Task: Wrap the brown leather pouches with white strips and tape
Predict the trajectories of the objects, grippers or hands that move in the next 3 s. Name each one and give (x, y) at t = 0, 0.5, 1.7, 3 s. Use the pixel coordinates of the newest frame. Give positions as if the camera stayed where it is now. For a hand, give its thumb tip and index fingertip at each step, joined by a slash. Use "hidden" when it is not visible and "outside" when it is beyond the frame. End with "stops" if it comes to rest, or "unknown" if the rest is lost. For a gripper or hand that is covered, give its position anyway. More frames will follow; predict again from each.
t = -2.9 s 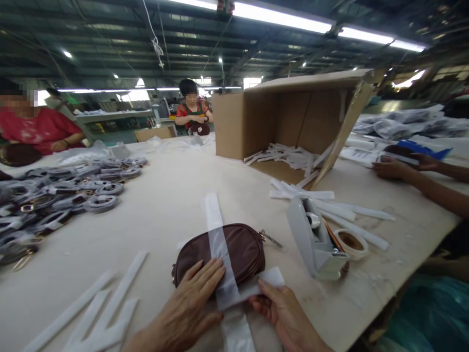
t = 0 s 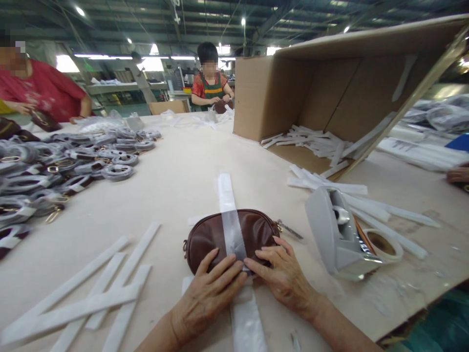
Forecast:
left hand: (228, 288)/(246, 279) (230, 294)/(246, 278) (233, 291)/(245, 278) (228, 292)/(230, 261)
right hand: (263, 265)/(247, 261) (253, 337)/(255, 329) (259, 303)/(246, 311) (246, 257)/(239, 258)

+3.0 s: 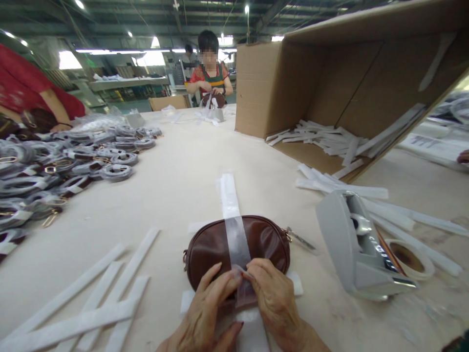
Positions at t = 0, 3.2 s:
left hand: (231, 315)/(233, 281) (241, 303)/(248, 287)
right hand: (251, 272)/(243, 273) (282, 323)/(291, 335)

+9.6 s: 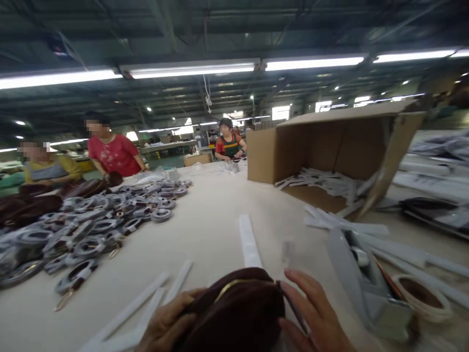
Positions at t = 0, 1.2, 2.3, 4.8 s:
brown leather pouch: (233, 313) (244, 323) (231, 340) (276, 311)
narrow white foam strip: (125, 339) (125, 339) (138, 333) hidden
left hand: (191, 312)/(201, 297) (222, 310)/(224, 288) (122, 342)/(133, 338) (261, 264)/(257, 272)
right hand: (287, 315)/(281, 289) (260, 297)/(254, 281) (264, 321)/(252, 297) unknown

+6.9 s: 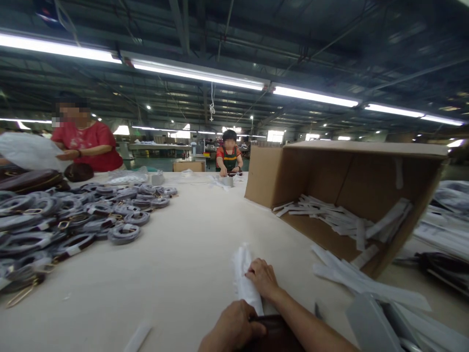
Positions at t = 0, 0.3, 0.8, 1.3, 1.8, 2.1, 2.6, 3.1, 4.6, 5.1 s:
brown leather pouch: (270, 334) (268, 338) outside outside outside outside outside outside outside outside
translucent white wrapping strip: (249, 284) (250, 283) (252, 282) (262, 309) outside outside outside outside outside outside
left hand: (259, 335)/(259, 333) (259, 335)/(258, 331) (261, 335)/(255, 330) (260, 330)/(254, 323) (259, 327)/(251, 327) (255, 336)/(257, 328) outside outside outside outside
right hand: (249, 272)/(249, 276) (249, 271)/(246, 274) (252, 271)/(252, 278) (265, 333)/(272, 271) outside outside outside outside outside outside

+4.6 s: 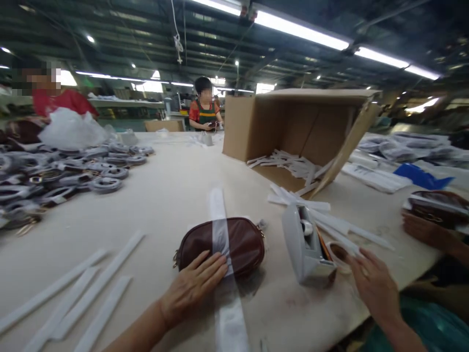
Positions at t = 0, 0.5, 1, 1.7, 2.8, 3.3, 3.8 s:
brown leather pouch: (220, 248) (222, 249) (223, 246) (224, 248) (225, 250) (235, 250) (224, 252)
left hand: (210, 280)/(228, 269) (212, 280)/(227, 268) (214, 274)/(229, 262) (212, 276)/(229, 265) (217, 287)/(230, 270) (227, 278)/(231, 272) (218, 289)/(229, 273)
right hand: (349, 258)/(345, 261) (234, 299)/(226, 299) (237, 290)/(228, 291) (236, 322)/(236, 326) (226, 301)/(225, 311) unknown

